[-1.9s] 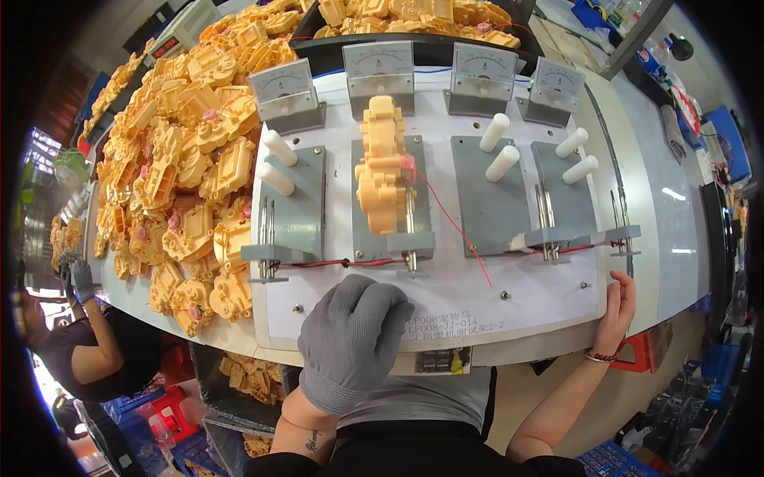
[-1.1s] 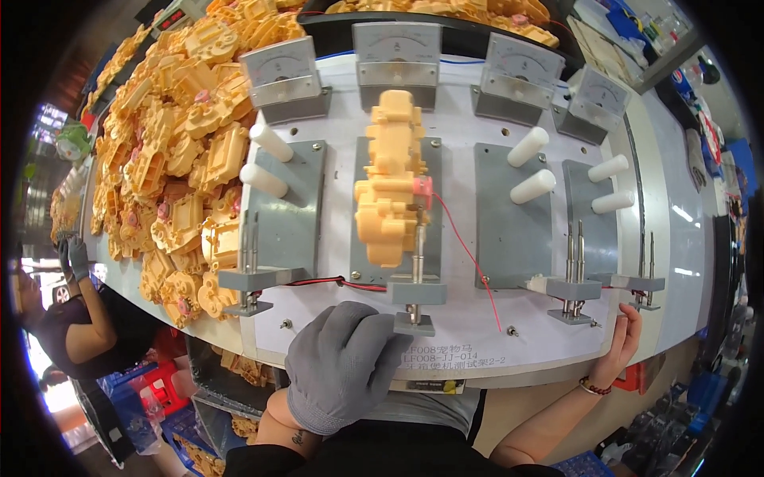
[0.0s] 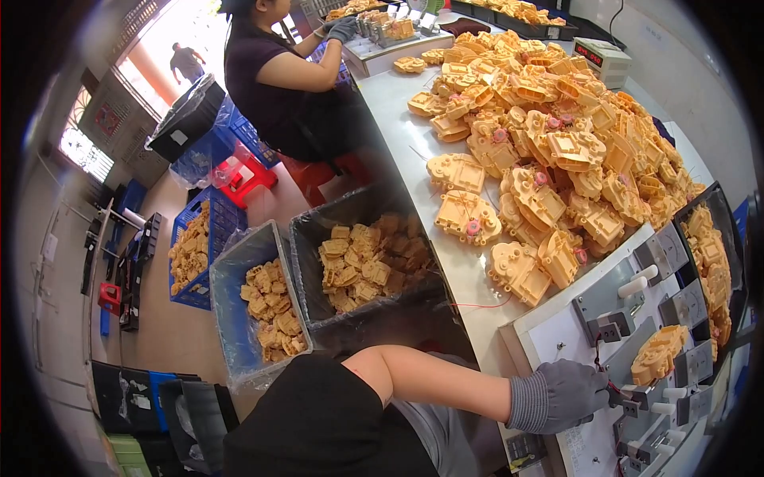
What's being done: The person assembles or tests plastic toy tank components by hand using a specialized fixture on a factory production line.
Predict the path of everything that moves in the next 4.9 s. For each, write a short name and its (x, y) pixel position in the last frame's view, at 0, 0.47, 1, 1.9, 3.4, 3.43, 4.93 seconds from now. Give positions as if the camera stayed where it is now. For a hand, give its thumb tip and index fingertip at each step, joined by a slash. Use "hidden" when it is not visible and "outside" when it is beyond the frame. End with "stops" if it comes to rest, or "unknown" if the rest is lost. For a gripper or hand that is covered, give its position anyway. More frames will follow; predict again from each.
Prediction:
yellow plastic gearbox with red wire: (519, 271) (519, 271) (519, 271) hidden (517, 273) (513, 273) (635, 287)
left hand: (584, 416)/(596, 397) (583, 414)/(591, 397) (585, 420)/(591, 405) (642, 376)/(662, 365) (496, 286)/(523, 265) (489, 287)/(515, 264) (649, 306)/(661, 278)
right hand: outside outside outside (580, 420)/(620, 405) (570, 442)/(627, 436) (566, 432)/(624, 421) (548, 364)/(597, 328)

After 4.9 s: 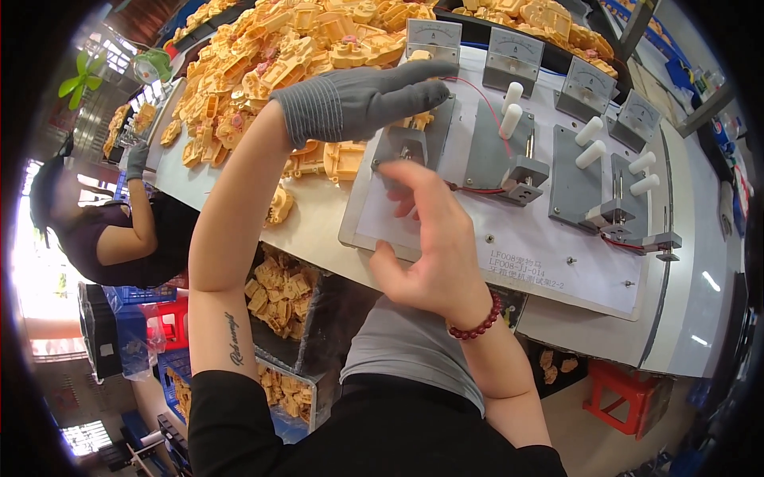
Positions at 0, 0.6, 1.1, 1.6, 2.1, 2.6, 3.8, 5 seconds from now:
yellow plastic gearbox with red wire: (278, 204) (285, 228) (262, 178) (506, 53) (505, 119) (519, 118) stops
yellow plastic gearbox with red wire: (237, 177) (237, 177) (237, 177) (237, 177) (237, 177) (237, 177) (262, 192) (248, 154)
left hand: (437, 100)/(444, 66) (285, 242)/(267, 215) (216, 199)/(269, 157) (517, 63)/(536, 54) (495, 105)/(524, 116) (488, 136)/(471, 123) (267, 199)/(253, 189) (194, 145)/(260, 63)
right hand: (397, 243)/(395, 174) (503, 244)/(531, 193) (502, 262)/(520, 217) (498, 257)/(512, 210) (494, 261)/(508, 210) (510, 247)/(552, 187) (530, 234)/(568, 178) (580, 264)/(606, 237)

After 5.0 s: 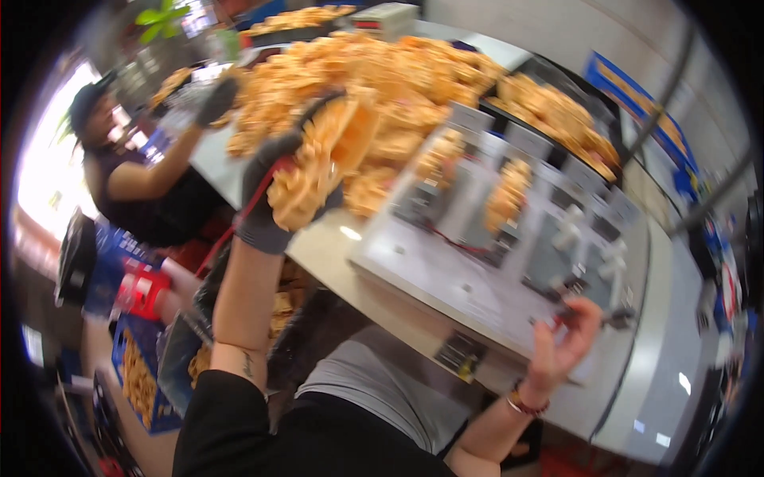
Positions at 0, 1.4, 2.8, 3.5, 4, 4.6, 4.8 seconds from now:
yellow plastic gearbox with red wire: (322, 159) (571, 239) stops
yellow plastic gearbox with red wire: hidden (342, 172) (640, 233) (617, 272) stops
left hand: (291, 133)/(352, 100) (333, 198)/(332, 157) (622, 255)/(630, 258) (449, 294)/(460, 292) (395, 249)/(389, 248) (470, 295)/(468, 292) (469, 292)/(463, 294)
right hand: (542, 324)/(568, 304) (604, 334)/(633, 316) (587, 347)/(611, 336) (574, 353)/(581, 354) (576, 356)/(580, 362) (547, 343)/(560, 337) (529, 325)/(538, 322)

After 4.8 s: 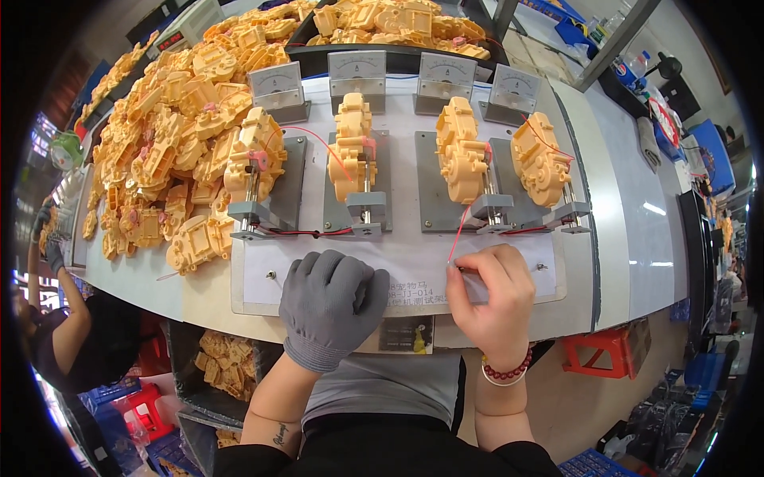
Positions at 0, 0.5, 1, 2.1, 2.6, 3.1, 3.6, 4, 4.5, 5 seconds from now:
left hand: (370, 272)/(362, 282) (369, 272)/(360, 283) (200, 227)/(206, 196) (210, 194)/(225, 167) (218, 196)/(228, 169) (216, 198)/(228, 171) (210, 202)/(222, 173) (185, 202)/(199, 175) (162, 229)/(172, 207) (193, 181)/(185, 173)
right hand: (459, 271)/(467, 264) (458, 271)/(465, 276) (618, 223)/(603, 187) (607, 225)/(568, 169) (607, 223)/(565, 163) (575, 215)/(558, 166) (588, 249)/(562, 173) (586, 249)/(558, 169) (574, 260)/(551, 176) (577, 208)/(580, 177)

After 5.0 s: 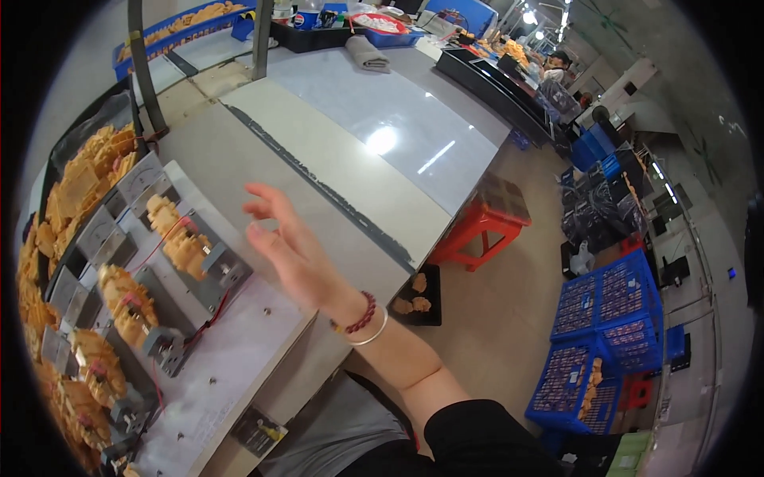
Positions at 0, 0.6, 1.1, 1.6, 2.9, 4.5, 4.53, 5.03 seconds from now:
left hand: (97, 434)/(89, 433) outside/(138, 471) outside/(134, 465) outside (171, 443)/(160, 443) (179, 421)/(171, 423) stops
right hand: (248, 235)/(250, 190) (308, 246)/(292, 244) (301, 253)/(279, 253) (314, 262)/(312, 226) (270, 307)/(282, 294) (218, 369)/(222, 359) stops

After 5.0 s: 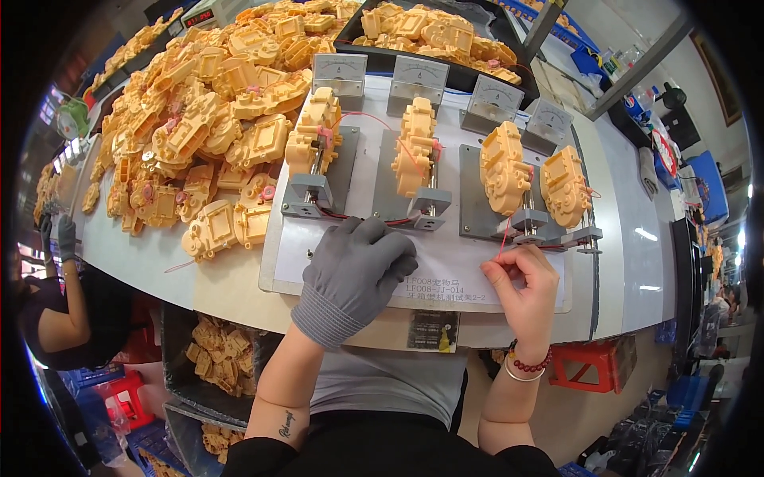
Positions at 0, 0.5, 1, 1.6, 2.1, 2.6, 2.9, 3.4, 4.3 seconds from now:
left hand: (406, 263)/(397, 255) (403, 301)/(400, 292) (373, 359)/(368, 363) (367, 356)/(361, 361) (309, 255)/(305, 238) (355, 271)/(352, 250) (404, 271)/(396, 265) (403, 277)/(398, 271) (392, 271)/(400, 258)

